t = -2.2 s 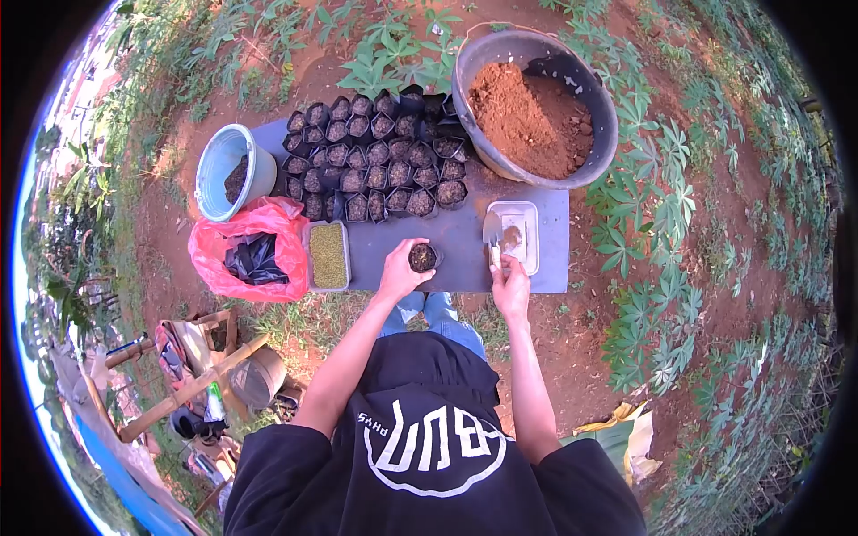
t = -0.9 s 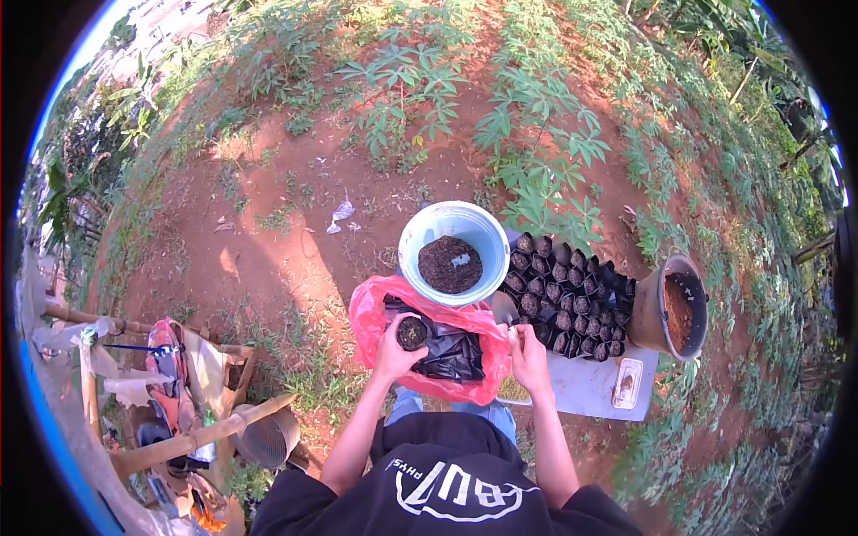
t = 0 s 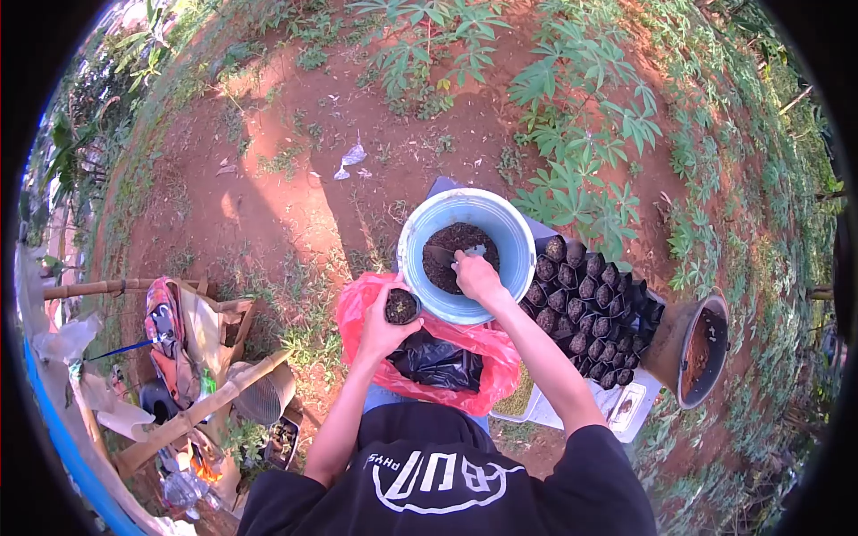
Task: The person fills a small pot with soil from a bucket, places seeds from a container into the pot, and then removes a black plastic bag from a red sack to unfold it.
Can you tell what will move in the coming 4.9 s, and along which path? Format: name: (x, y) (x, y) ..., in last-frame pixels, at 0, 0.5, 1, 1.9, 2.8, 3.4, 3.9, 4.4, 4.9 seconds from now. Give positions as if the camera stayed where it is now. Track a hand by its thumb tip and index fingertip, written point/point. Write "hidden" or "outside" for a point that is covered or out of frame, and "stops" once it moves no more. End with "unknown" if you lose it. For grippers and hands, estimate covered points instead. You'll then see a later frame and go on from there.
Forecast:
small black soil-filled polybag pot: (401, 307) (397, 310) (407, 289) (448, 273) (438, 269) (429, 281) stops
small metal trowel with pale handle: (463, 261) (439, 279) (458, 280) (470, 280) (446, 293) (443, 297) (439, 299) (457, 297) (449, 298)
left hand: (421, 323)/(406, 293) (412, 331)/(403, 298) (418, 315)/(408, 275) (458, 301)/(452, 256) (444, 297)/(443, 252) (436, 312)/(446, 269) stops
right hand: (454, 266)/(459, 262) (443, 283)/(452, 291) (462, 288)/(465, 296) (478, 301)/(487, 299) (468, 318)/(464, 297) (468, 316)/(457, 301) (463, 317)/(449, 305) (477, 319)/(467, 305) (471, 322)/(461, 307)

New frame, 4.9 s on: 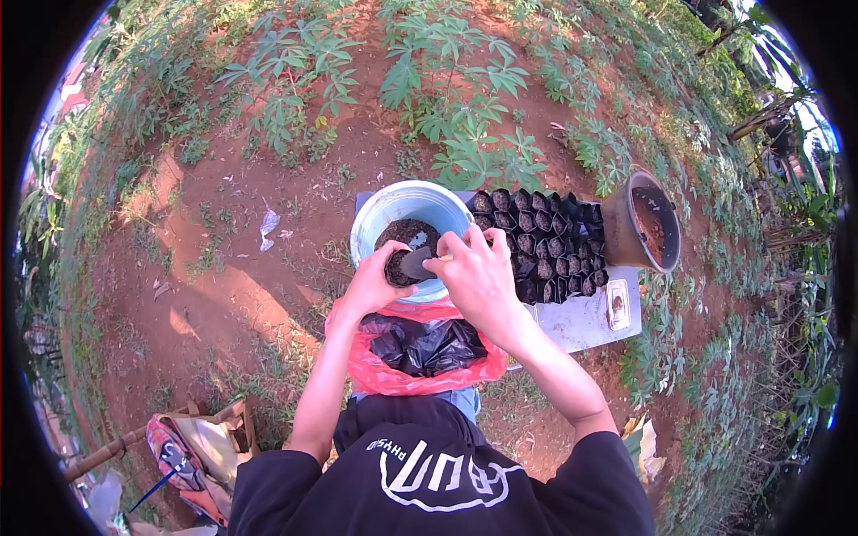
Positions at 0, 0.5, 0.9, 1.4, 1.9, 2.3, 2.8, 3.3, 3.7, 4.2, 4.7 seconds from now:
small black soil-filled polybag pot: (399, 268) (400, 268) (395, 269) (357, 292) (357, 291) (353, 285) (367, 269) (371, 268) (372, 268) (383, 303) (468, 326)
small metal trowel with pale handle: (420, 263) (419, 267) (430, 253) (411, 265) (401, 268) (396, 266) (398, 264) (390, 267) (398, 257) (495, 303) (546, 351)
left hand: (416, 291)/(407, 251) (417, 292)/(408, 252) (410, 291)/(401, 253) (379, 307)/(361, 279) (378, 306)/(360, 278) (375, 300)/(356, 272) (386, 288)/(367, 257) (388, 286)/(373, 255) (388, 283)/(373, 253) (406, 320)/(392, 290) (479, 347)/(480, 316)
right hand: (448, 272)/(433, 266) (450, 276)/(434, 270) (462, 259)/(445, 253) (425, 269)/(424, 264) (410, 274)/(414, 272) (406, 271)/(406, 267) (417, 275)/(416, 266) (414, 282)/(412, 267) (422, 271)/(423, 261) (493, 323)/(501, 317) (542, 364)/(548, 363)

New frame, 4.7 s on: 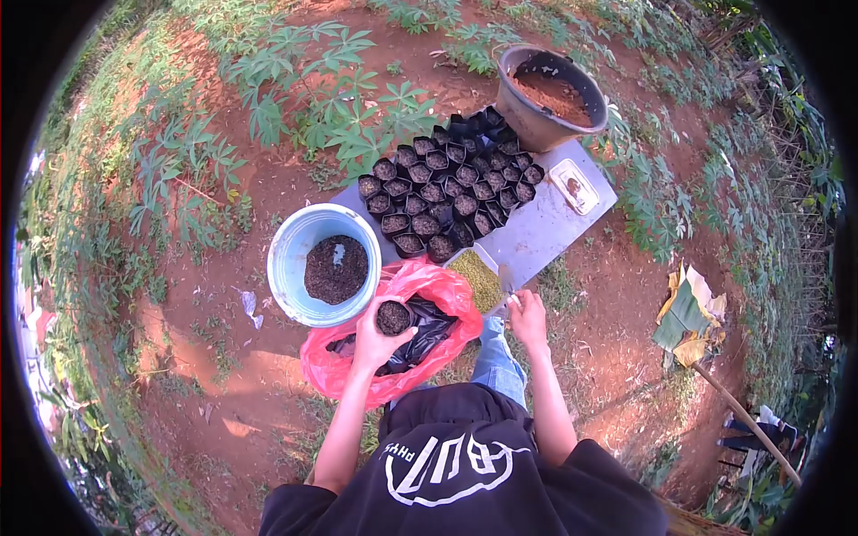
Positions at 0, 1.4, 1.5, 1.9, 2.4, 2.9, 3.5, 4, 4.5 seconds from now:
small black soil-filled polybag pot: (393, 318) (566, 247) (566, 245) (563, 256) (551, 262) (553, 260) (580, 202) (588, 190) (557, 199)
small metal trowel with pale handle: (508, 284) (573, 191) stops
left hand: (415, 330)/(398, 303) (588, 257)/(563, 236) (586, 256)/(565, 232) (574, 268)/(562, 238) (568, 270)/(546, 249) (571, 271)/(546, 246) (601, 209)/(582, 186) (604, 198)/(583, 177) (574, 214)/(541, 195)
right hand: (510, 299)/(517, 294) (586, 216)/(578, 204) (590, 232)/(571, 224) (571, 257)/(564, 219) (563, 256)/(560, 221) (579, 237)/(561, 247) (593, 201)/(579, 197) (601, 201)/(585, 180) (577, 210)/(555, 184)

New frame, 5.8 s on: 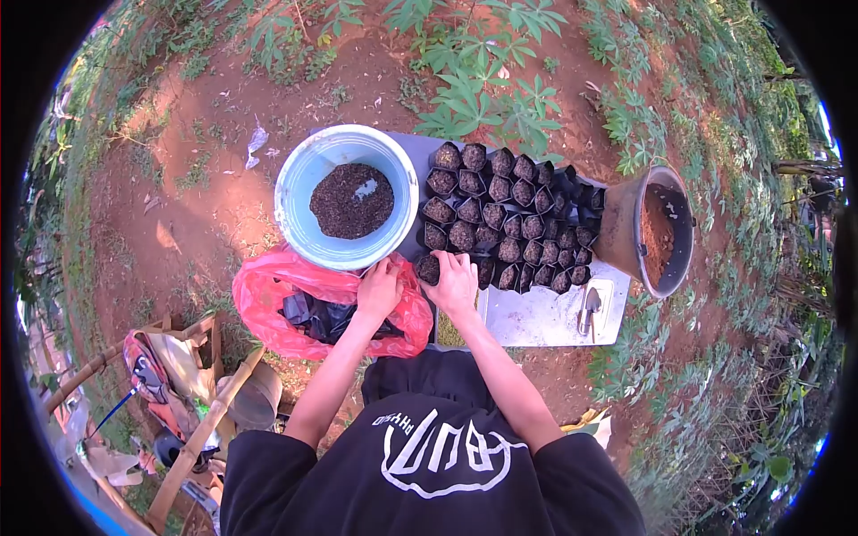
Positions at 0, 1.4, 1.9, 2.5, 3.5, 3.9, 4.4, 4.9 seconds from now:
small black soil-filled polybag pot: (428, 269) (437, 248) stops
red plastic sack of black polybags: (332, 306) (368, 310) (357, 334) (348, 312) stops
flat folded black polybag: hidden hidden hidden hidden (358, 297) (395, 328) (382, 312) hidden
left hand: (400, 284)/(396, 269) (331, 352)/(309, 324) (274, 330)/(249, 322) (282, 308)/(262, 276) (296, 326)/(295, 310) (373, 341)/(377, 332) (355, 326)/(350, 325) (348, 340)/(351, 316)
right hand: (423, 281)/(435, 255) (443, 300)/(449, 283) (430, 360)/(445, 340) (327, 321)/(333, 304) (360, 312)/(366, 304) (406, 331)/(401, 336) (387, 338)/(398, 325) (371, 340)/(371, 317)

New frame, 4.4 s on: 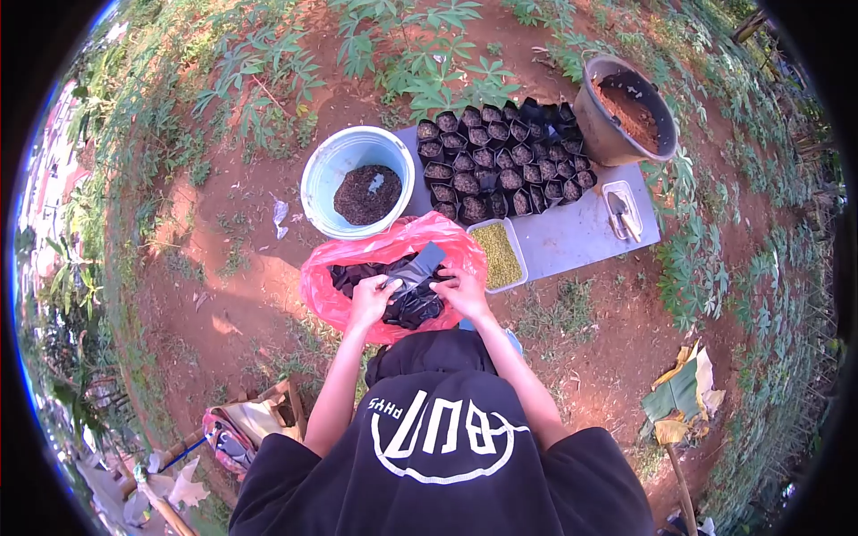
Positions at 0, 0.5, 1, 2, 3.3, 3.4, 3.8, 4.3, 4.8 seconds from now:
crinkled empty black polybag: hidden hidden (411, 274) (513, 303) (628, 300) (628, 286) (644, 236) (667, 221) (677, 222)
left hand: (398, 283)/(395, 286) (400, 307)/(395, 283) (370, 277)/(362, 255) (484, 289)/(485, 274) (610, 272)/(607, 269) (609, 262)/(603, 252) (650, 258)/(640, 222) (657, 235)/(662, 213) (669, 234)/(678, 212)
right hand: (431, 286)/(439, 276) (422, 303)/(415, 281) (424, 274)/(428, 266) (529, 323)/(536, 294) (644, 316)/(646, 310) (644, 305)/(645, 300) (651, 254)/(653, 251) (673, 240)/(677, 230) (680, 240)/(685, 223)

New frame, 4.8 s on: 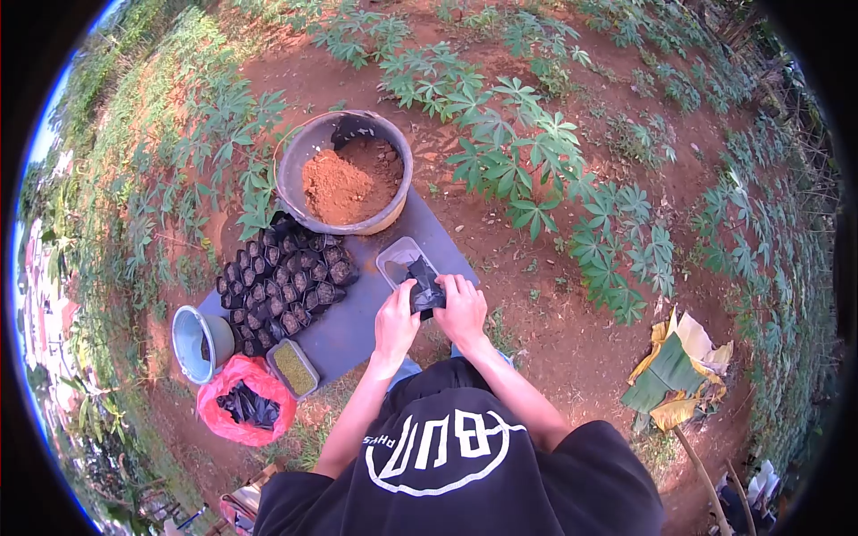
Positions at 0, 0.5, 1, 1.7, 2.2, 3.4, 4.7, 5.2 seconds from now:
crinkled empty black polybag: (425, 288) (393, 303) (362, 315) (358, 338) (379, 334) (398, 311) (386, 314) (384, 321)
left hand: (414, 309)/(412, 280) (385, 333)/(370, 310) (353, 337)/(348, 318) (336, 354)/(340, 342) (343, 355)/(353, 332) (367, 286)/(370, 285) (378, 338)/(371, 322) (377, 335)/(381, 321)
right hand: (446, 304)/(443, 281) (421, 322)/(422, 294) (384, 336)/(381, 314) (385, 312)/(385, 311) (408, 308)/(406, 299) (419, 321)/(410, 291) (411, 332)/(401, 311) (409, 336)/(404, 323)

